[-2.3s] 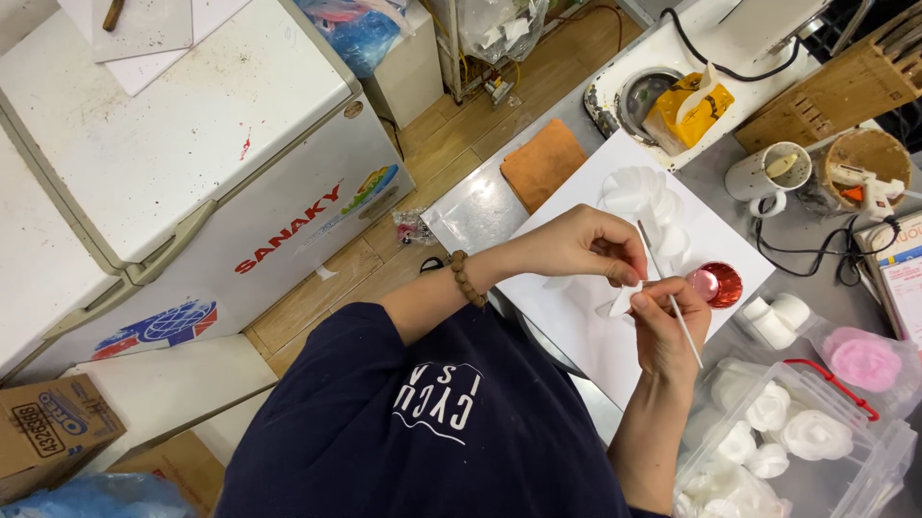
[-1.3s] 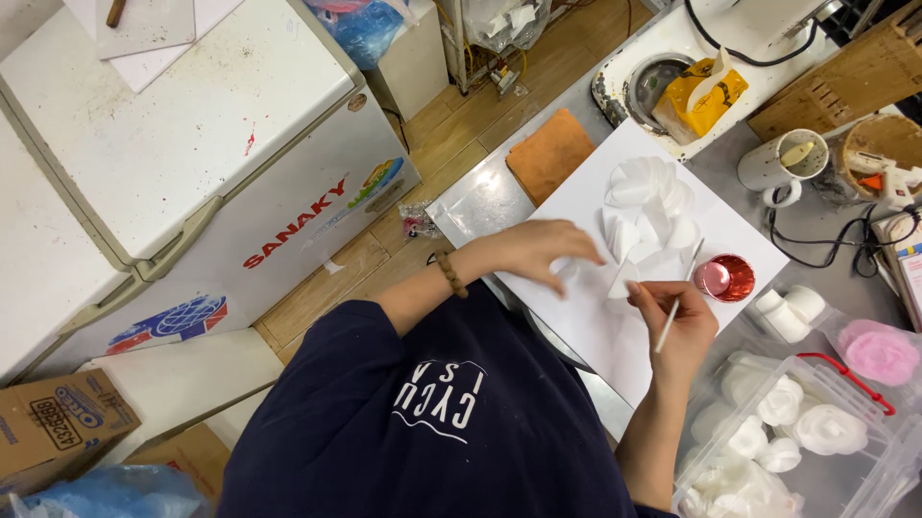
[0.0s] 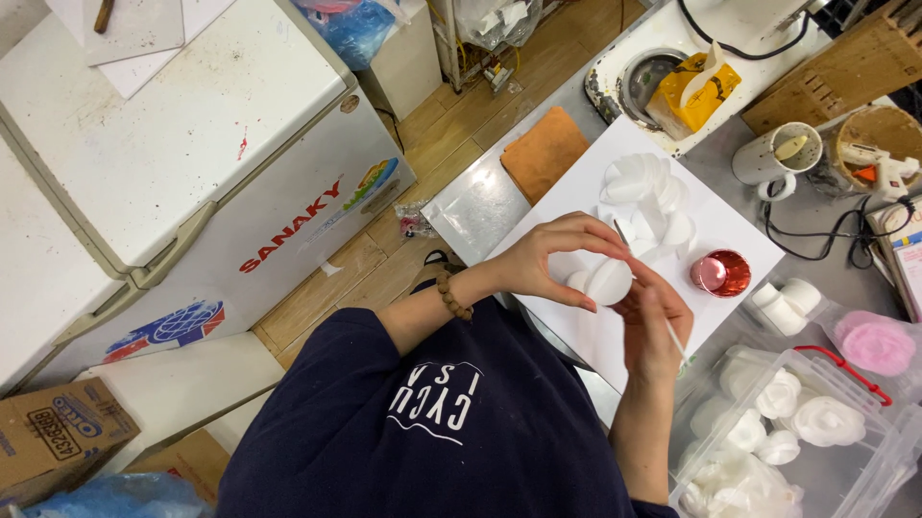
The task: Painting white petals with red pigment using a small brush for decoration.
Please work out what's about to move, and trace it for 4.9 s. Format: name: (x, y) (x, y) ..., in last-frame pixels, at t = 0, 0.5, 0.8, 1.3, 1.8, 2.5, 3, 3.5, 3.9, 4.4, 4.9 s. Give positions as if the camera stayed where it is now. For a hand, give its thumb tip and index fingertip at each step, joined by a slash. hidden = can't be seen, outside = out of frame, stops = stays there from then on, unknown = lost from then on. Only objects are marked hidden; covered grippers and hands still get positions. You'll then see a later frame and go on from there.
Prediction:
thin white paintbrush: (650, 289) (762, 292) (778, 303) (662, 359) (675, 376) (589, 304) (677, 305) (668, 301) (669, 300) (656, 298) (648, 293)
white paper petal: (609, 282) (586, 265) (585, 269) (612, 274) (615, 266) (593, 258) (611, 287) (615, 284) (619, 280) (612, 278) (612, 273)
left hand: (592, 310)/(619, 259) (572, 295)/(594, 242) (572, 296)/(594, 243) (603, 307)/(618, 245) (599, 303)/(616, 240) (575, 290)/(593, 231) (589, 323)/(626, 257) (598, 323)/(628, 251) (594, 314)/(628, 246) (592, 268)/(616, 247) (599, 290)/(612, 260)
right hand: (645, 288)/(632, 259) (755, 261)/(740, 274) (795, 287)/(765, 291) (660, 337)/(647, 320) (684, 348)/(648, 334) (561, 298)/(580, 276) (615, 317)/(668, 303) (614, 311)/(661, 298) (604, 311)/(661, 298) (586, 304)/(642, 295) (573, 303)/(623, 292)

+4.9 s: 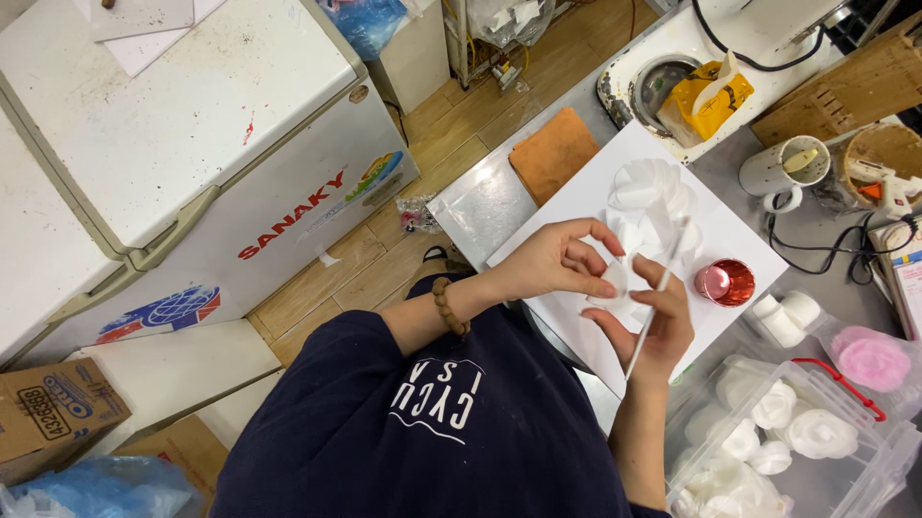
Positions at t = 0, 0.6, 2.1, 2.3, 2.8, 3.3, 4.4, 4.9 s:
thin white paintbrush: (657, 298) (653, 307) (661, 318) (662, 320) (657, 323) (655, 324) (762, 359) (749, 352)
white paper petal: (621, 276) (606, 314) (625, 302) (630, 302) (624, 304) (624, 303) (632, 244) hidden
left hand: (607, 293)/(622, 263) (626, 304)/(633, 293) (600, 332)/(647, 278) (598, 335)/(647, 281) (607, 337)/(648, 286) (606, 333)/(646, 277) (615, 250)/(633, 237) (638, 251)/(633, 245)
right hand: (580, 305)/(632, 296) (621, 308)/(650, 307) (645, 313)/(654, 309) (646, 316)/(654, 314) (642, 324)/(646, 317) (648, 317)/(645, 313) (764, 335)/(759, 333) (748, 329)/(742, 328)

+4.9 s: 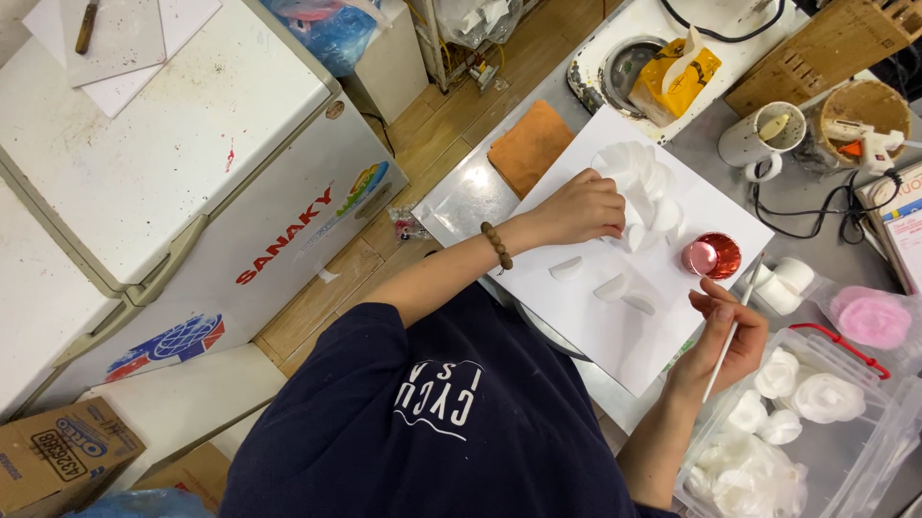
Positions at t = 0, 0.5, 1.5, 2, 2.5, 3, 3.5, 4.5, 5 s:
thin white paintbrush: (732, 328) (677, 299) (653, 292) (675, 302) (678, 306) (670, 316) (644, 325) (718, 366) (699, 344)
white paper petal: (631, 229) (648, 262) (627, 312) (630, 295) (610, 303) (601, 298) (610, 289) (595, 280) (601, 283)
left hand: (617, 238)/(611, 234) (623, 271)/(635, 270) (601, 296)/(619, 293) (600, 322)/(607, 311) (585, 328)/(606, 286) (579, 320)/(599, 255) (589, 311)/(603, 263) (573, 283)/(600, 260) (574, 294)/(603, 266)
right hand: (728, 306)/(724, 305) (670, 279)/(662, 264) (683, 306)/(654, 313) (647, 300)/(662, 271) (635, 300)/(653, 272) (633, 305)/(636, 296) (624, 319)/(615, 303) (719, 375)/(696, 335) (692, 344)/(667, 310)

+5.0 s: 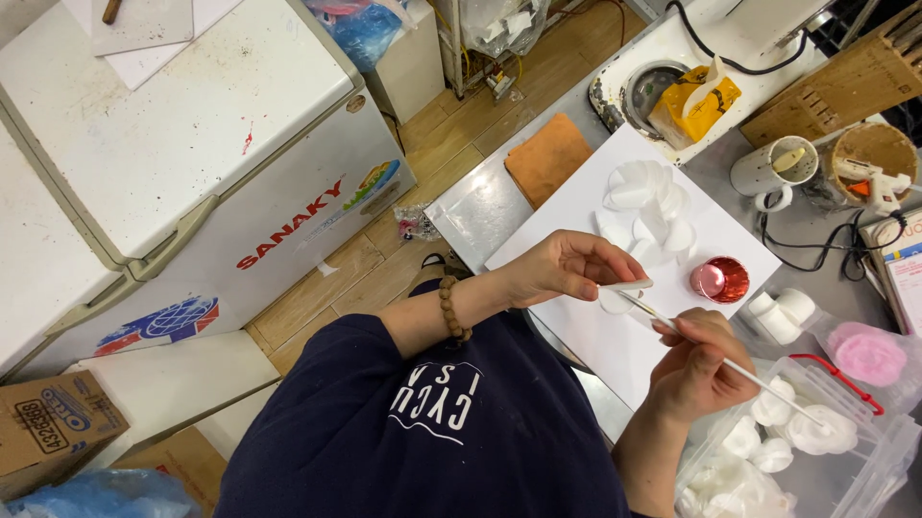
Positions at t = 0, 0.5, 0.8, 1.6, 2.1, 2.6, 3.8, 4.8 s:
thin white paintbrush: (719, 357) (696, 349) (760, 302) (696, 309) (688, 313) (691, 308) (740, 320) (701, 288)
white paper petal: (624, 289) (639, 275) (601, 266) (612, 273) (613, 270) (613, 272) (704, 296) (655, 258)
left hand: (595, 299)/(626, 273) (609, 296)/(630, 266) (585, 287)/(596, 241) (590, 290)/(639, 235) (590, 290)/(640, 233) (593, 290)/(641, 237) (625, 238)/(626, 228) (639, 250)/(623, 249)
right hand: (712, 356)/(687, 321) (664, 318)/(680, 312) (754, 283)/(754, 290) (680, 286)/(667, 278) (674, 295)/(662, 288) (684, 288)/(665, 288) (723, 305)/(723, 303) (667, 263)/(673, 264)

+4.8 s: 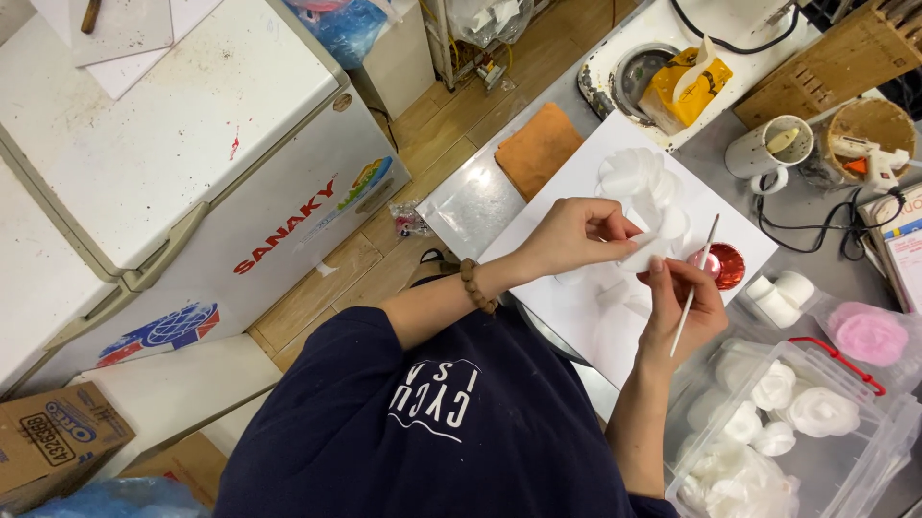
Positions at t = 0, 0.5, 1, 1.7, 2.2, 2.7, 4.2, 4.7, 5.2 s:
thin white paintbrush: (694, 285) (696, 287) (697, 286) (694, 287) (697, 294) (697, 296) (632, 286) (630, 266) (698, 338)
white paper petal: (647, 256) (650, 254) (654, 250) (638, 257) (639, 267) (641, 262) (622, 245) (621, 250) (621, 256)
white paper petal: hidden hidden hidden hidden hidden hidden (584, 215) (571, 244) (626, 323)
left hand: (631, 248)/(615, 248) (634, 259)/(625, 258) (635, 270)/(639, 259) (632, 260)/(636, 236) (634, 262)/(638, 248) (611, 269)/(615, 256) (574, 220)/(569, 215) (554, 245)/(569, 242) (604, 315)/(619, 301)
right hand: (659, 261)/(665, 262) (661, 259)/(666, 261) (665, 258)/(670, 261) (642, 268)/(667, 274) (644, 264)/(676, 297) (652, 269)/(676, 302) (616, 254)/(623, 263) (596, 263)/(618, 267) (624, 315)/(663, 334)

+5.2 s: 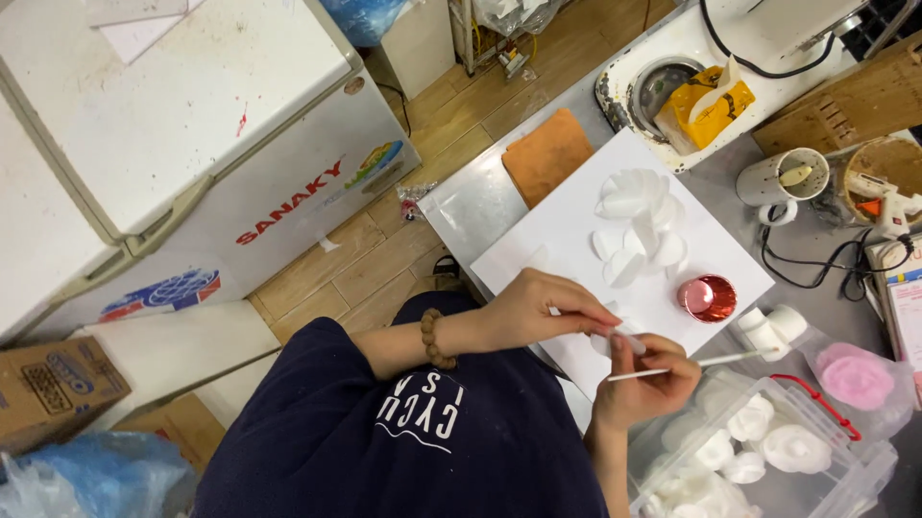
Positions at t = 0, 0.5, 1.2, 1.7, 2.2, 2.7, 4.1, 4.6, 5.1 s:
thin white paintbrush: (689, 364) (728, 394) (719, 368) (669, 304) (591, 280) (566, 281) (600, 331) (613, 345) (775, 348)
white paper petal: (617, 342) (660, 362) (645, 337) (596, 285) (524, 272) (512, 291) (512, 306) (568, 313) (556, 306)
left hand: (593, 334)/(611, 321) (622, 260)/(607, 247) (577, 236)/(590, 220) (569, 269)/(582, 263) (492, 265)/(506, 256) (471, 275)/(492, 270) (489, 320)/(511, 261) (544, 323)/(559, 291) (539, 310)/(556, 290)
right hand: (617, 332)/(654, 356) (672, 366)/(702, 390) (658, 339)/(688, 357) (607, 287)/(643, 285) (551, 275)/(564, 270) (538, 293)/(548, 279) (545, 324)/(556, 321) (555, 345)/(552, 327) (781, 334)/(765, 334)

